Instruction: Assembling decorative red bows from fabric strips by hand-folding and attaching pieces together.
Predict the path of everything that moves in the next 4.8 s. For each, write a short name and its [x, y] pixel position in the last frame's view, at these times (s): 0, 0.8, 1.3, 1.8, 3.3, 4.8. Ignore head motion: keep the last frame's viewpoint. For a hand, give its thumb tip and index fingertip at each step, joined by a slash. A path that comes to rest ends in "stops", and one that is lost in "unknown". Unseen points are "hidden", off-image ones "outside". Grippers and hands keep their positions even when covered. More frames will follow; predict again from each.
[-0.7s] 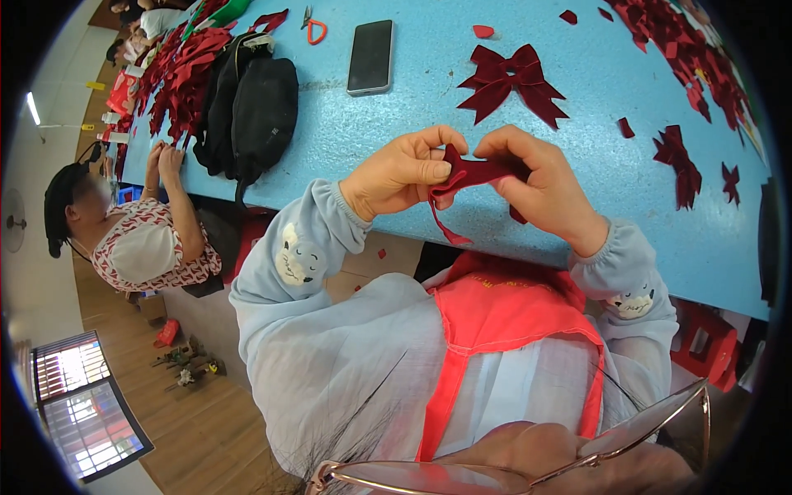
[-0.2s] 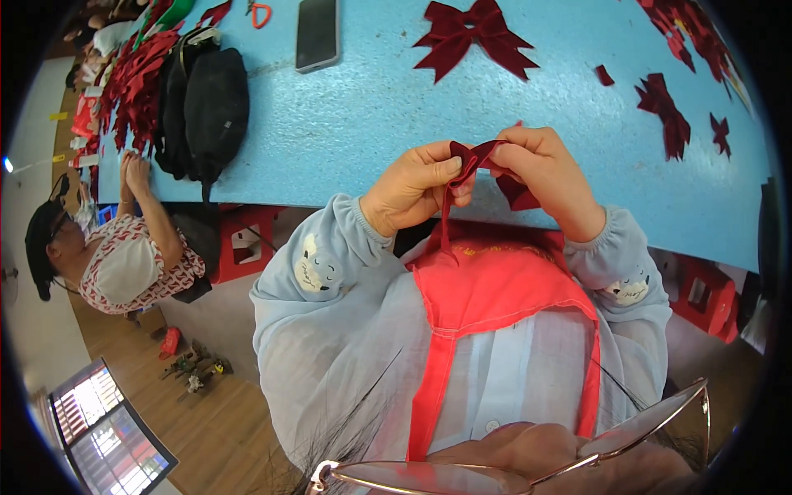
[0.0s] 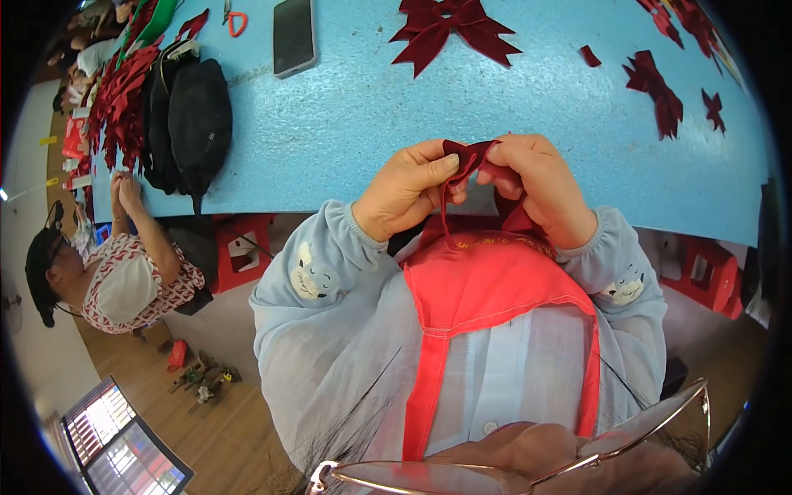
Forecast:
dark red velvet ribbon bow piece: [473, 158] [503, 170] [492, 164] [492, 157] [522, 152] [510, 156]
left hand: [456, 155]/[472, 156] [485, 164]/[497, 156] [479, 149]/[500, 151] [480, 138]/[499, 143] [509, 139]/[522, 140] [496, 138]/[502, 138]
right hand: [493, 151]/[486, 170] [512, 152]/[514, 150] [520, 163]/[504, 143] [521, 158]/[505, 135] [531, 140]/[531, 136] [545, 165]/[542, 150]

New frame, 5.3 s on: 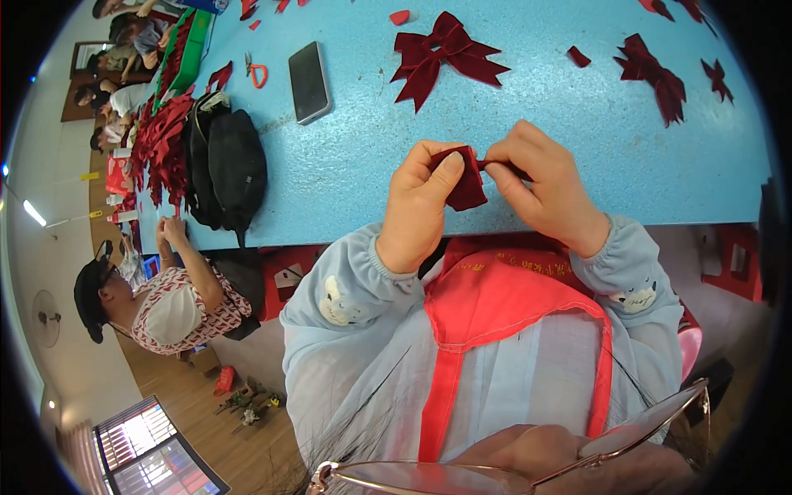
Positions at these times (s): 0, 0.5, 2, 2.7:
dark red velvet ribbon bow piece: [470, 176] [524, 148] [491, 160] [503, 133]
left hand: [460, 157]/[462, 152] [510, 130]/[508, 126] [488, 155]/[482, 148] [488, 126]/[483, 124]
right hand: [498, 166]/[493, 153] [547, 145]/[545, 127] [528, 171]/[524, 154] [521, 151]/[526, 134]

